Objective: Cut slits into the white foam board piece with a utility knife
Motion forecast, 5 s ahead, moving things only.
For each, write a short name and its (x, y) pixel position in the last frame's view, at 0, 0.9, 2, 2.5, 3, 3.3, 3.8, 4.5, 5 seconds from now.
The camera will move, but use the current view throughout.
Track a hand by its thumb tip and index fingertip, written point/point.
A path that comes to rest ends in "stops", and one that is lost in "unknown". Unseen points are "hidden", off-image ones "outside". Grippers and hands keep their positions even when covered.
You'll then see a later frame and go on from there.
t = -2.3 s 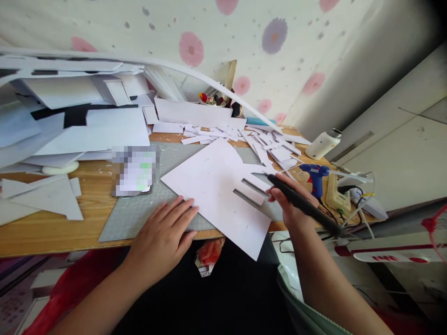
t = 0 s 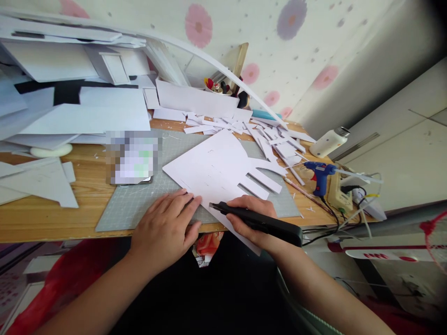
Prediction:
black utility knife: (256, 221) (274, 233) (299, 252) (312, 261) (333, 272) (349, 235) (221, 171) (217, 178) (214, 179)
left hand: (194, 218)/(200, 198) (193, 218)/(200, 198) (195, 217)/(200, 198) (195, 217)/(199, 198) (195, 216)/(200, 198) (193, 218)/(200, 199) (185, 233)/(190, 196) (173, 222)/(189, 197) (168, 228)/(190, 197)
right hand: (229, 216)/(227, 209) (243, 228)/(240, 221) (264, 242)/(260, 237) (272, 249)/(269, 247) (291, 261)/(287, 262) (293, 228)/(292, 219) (192, 177)/(198, 167) (192, 182)/(195, 172) (190, 182)/(191, 173)

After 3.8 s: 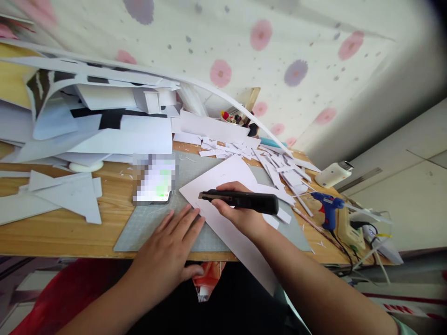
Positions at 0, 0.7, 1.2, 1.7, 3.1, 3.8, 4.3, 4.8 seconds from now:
black utility knife: (239, 199) (233, 204) (231, 206) (232, 207) (242, 223) (251, 234) (262, 245) (275, 257)
left hand: (195, 258)/(204, 219) (186, 245)/(203, 220) (180, 252)/(204, 220) (181, 251)/(204, 219) stops
right hand: (212, 202)/(217, 192) (210, 206)/(212, 196) (208, 206)/(210, 198) (209, 207)/(210, 198) (219, 222)/(218, 214) (227, 232)/(224, 223) (237, 242)/(233, 235) (248, 251)/(243, 242)

